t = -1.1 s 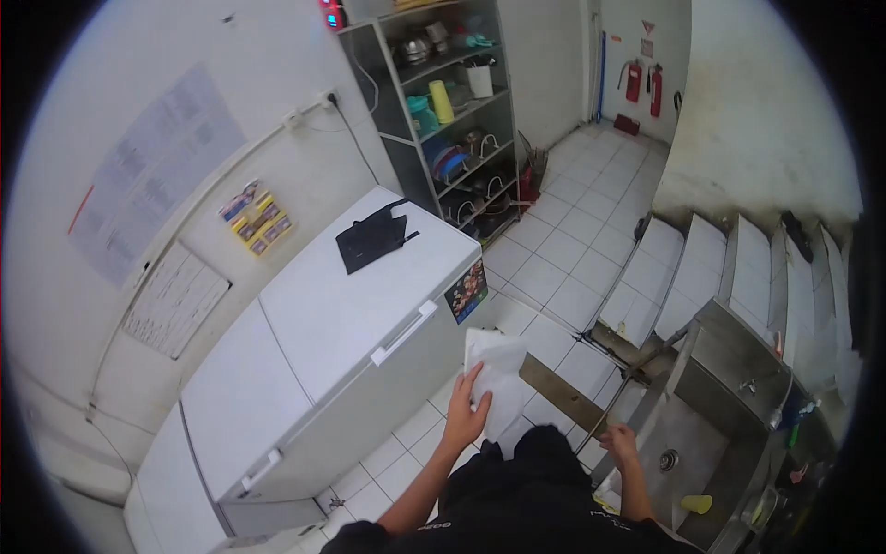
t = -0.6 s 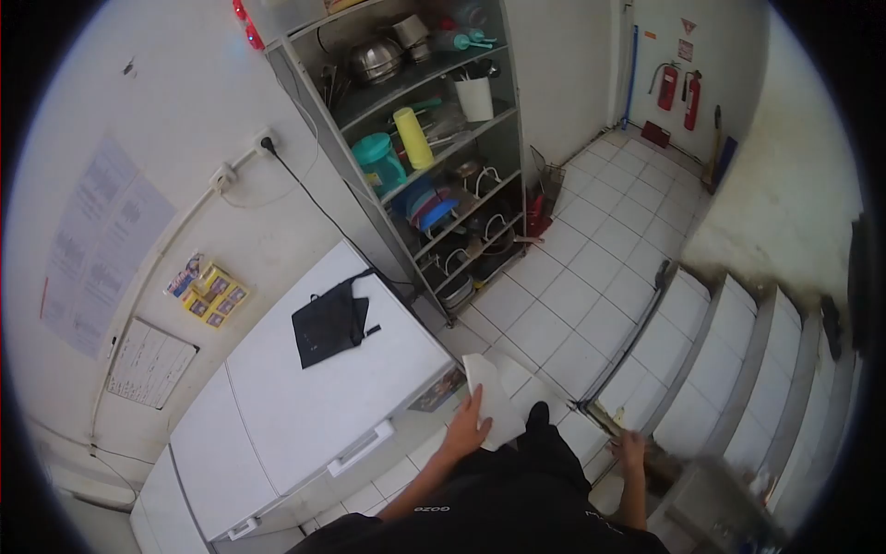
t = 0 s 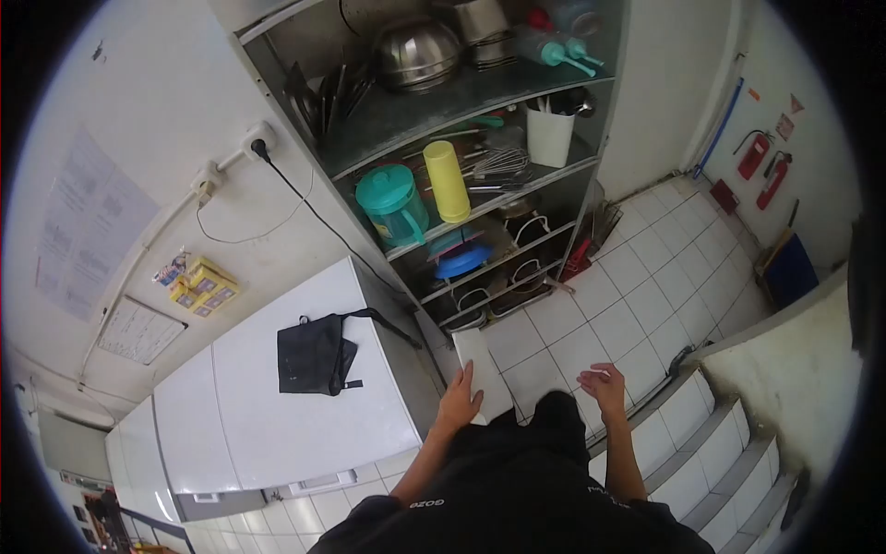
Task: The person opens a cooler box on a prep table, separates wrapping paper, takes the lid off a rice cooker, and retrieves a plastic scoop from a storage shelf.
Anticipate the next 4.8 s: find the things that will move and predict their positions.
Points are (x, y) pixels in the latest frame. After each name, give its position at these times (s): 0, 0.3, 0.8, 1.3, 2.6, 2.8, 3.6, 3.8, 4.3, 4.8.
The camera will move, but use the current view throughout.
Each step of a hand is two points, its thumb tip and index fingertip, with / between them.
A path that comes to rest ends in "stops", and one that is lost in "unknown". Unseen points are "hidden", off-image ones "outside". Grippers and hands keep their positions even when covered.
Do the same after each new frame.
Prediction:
white wrapping paper: (480, 371) (473, 361) (482, 408) (504, 423) outside outside outside outside hidden hidden
teal plastic scoop: (486, 122) (486, 122) hidden hidden outside outside outside hidden hidden hidden
left hand: (483, 391)/(470, 360) (475, 373)/(462, 349) (490, 412)/(464, 415) (509, 428)/(488, 439) outside outside outside outside unknown
right hand: (590, 377)/(590, 368) (541, 224)/(538, 226) (473, 119)/(473, 110) (480, 130)/(480, 119) outside outside outside outside unknown

